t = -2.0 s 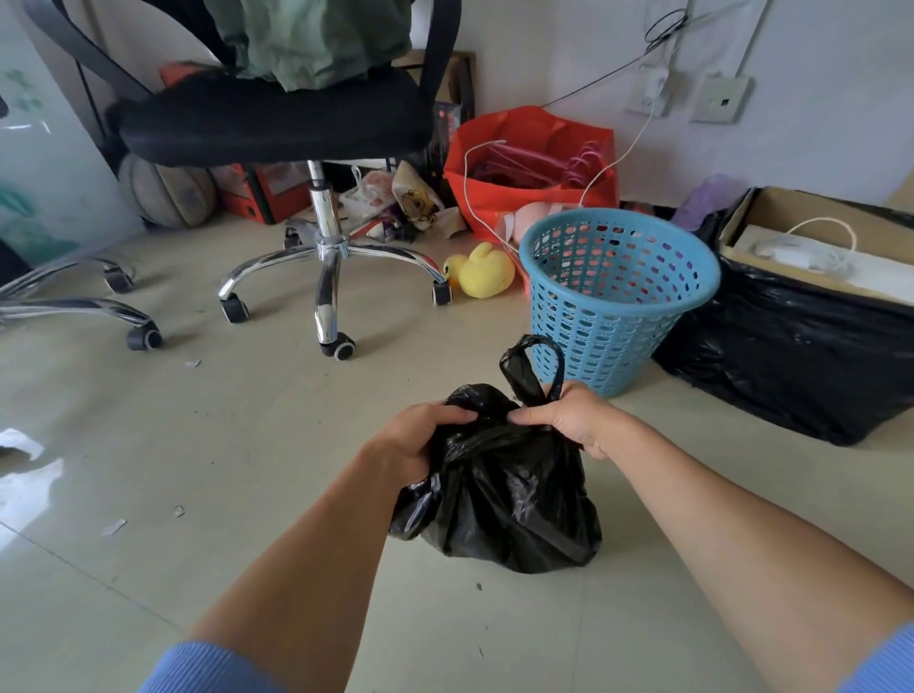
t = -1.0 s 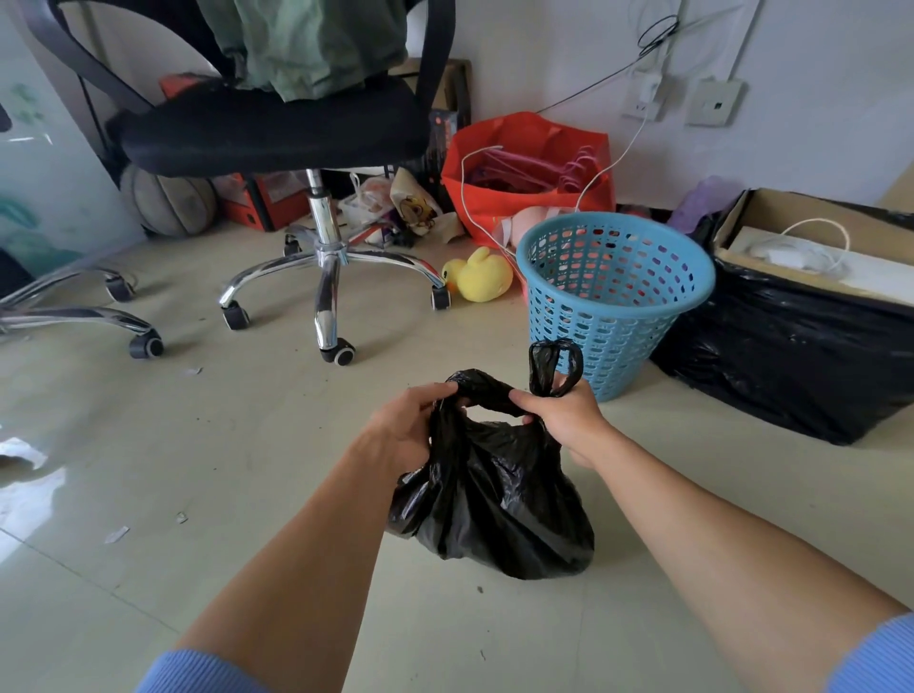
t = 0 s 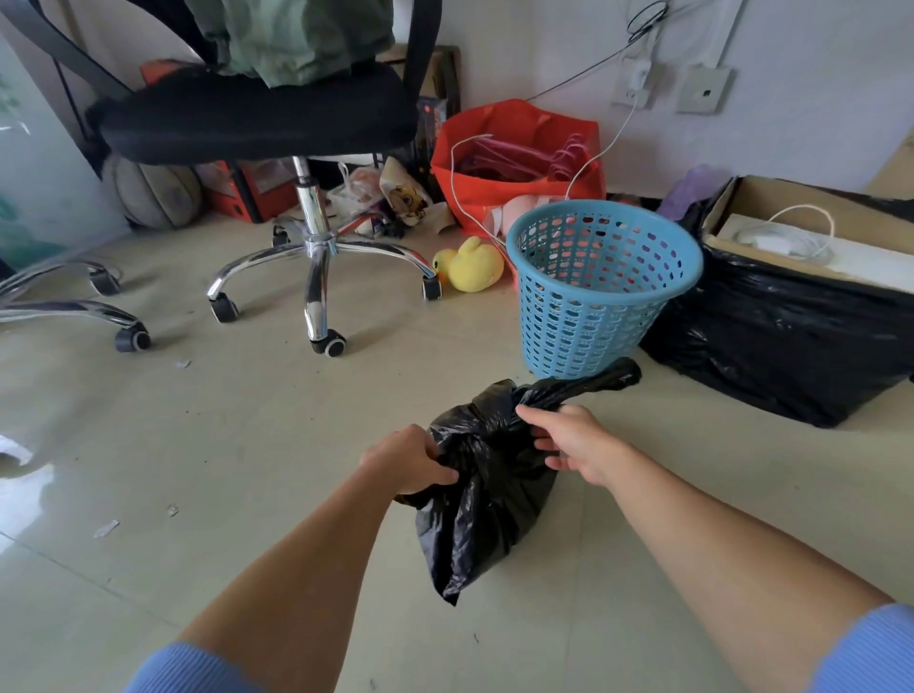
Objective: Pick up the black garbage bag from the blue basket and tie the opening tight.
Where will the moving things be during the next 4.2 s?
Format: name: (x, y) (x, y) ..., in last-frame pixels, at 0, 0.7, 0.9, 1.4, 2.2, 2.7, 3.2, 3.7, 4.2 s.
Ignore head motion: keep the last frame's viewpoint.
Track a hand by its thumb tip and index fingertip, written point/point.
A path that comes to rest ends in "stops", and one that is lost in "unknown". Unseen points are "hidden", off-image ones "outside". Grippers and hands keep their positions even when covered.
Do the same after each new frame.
black garbage bag: (486, 483) (481, 456) (481, 446) (500, 522) (472, 496) (478, 493) (475, 484) (488, 520) (516, 536)
left hand: (458, 472)/(432, 473) (453, 417)/(437, 436) (455, 415)/(438, 422) (445, 358)/(445, 345) (382, 352)/(393, 355) (461, 436)/(452, 445) (491, 426)/(483, 429) (465, 461)/(448, 476) (537, 443)/(523, 432)
right hand: (515, 407)/(524, 419) (542, 349)/(530, 341) (539, 342)/(536, 349) (451, 443)/(490, 443) (506, 403)/(504, 416) (500, 377)/(495, 394) (524, 401)/(533, 401) (504, 401)/(521, 407) (578, 395)/(550, 420)

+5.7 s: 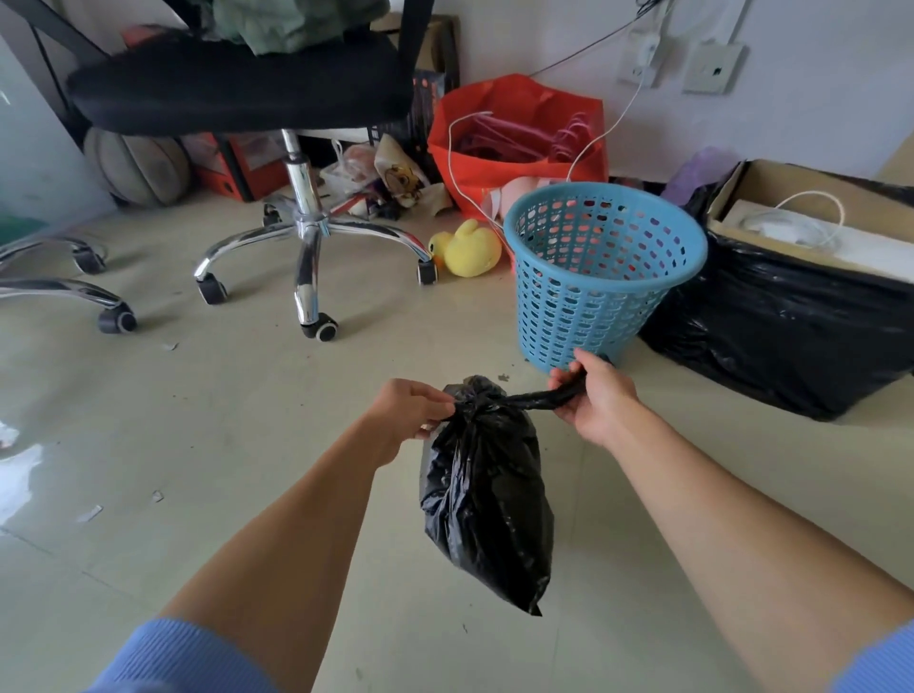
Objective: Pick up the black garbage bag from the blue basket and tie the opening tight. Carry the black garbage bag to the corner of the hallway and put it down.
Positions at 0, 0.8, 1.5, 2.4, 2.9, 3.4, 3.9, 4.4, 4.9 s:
black garbage bag: (487, 490) (479, 498) outside hidden hidden hidden hidden hidden hidden
left hand: (452, 413)/(453, 409) (388, 427)/(395, 426) (531, 651)/(561, 656) unknown
right hand: (573, 351)/(569, 366) (485, 460)/(505, 457) outside unknown

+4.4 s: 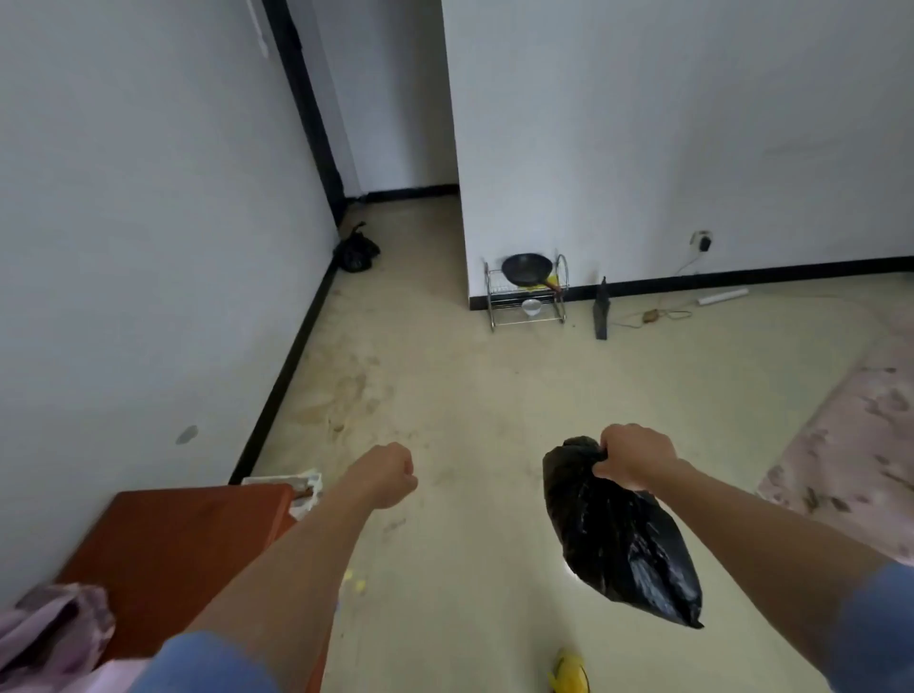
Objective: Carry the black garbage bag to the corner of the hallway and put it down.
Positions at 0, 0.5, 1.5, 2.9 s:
black garbage bag: (618, 533) (505, 324) (425, 196) (338, 189)
left hand: (414, 479)/(409, 474) (377, 328)/(370, 331) (358, 191)/(355, 196) (316, 193)/(316, 196)
right hand: (600, 465)/(608, 459) (489, 297)/(495, 293) (417, 186)/(420, 186) (338, 187)/(343, 187)

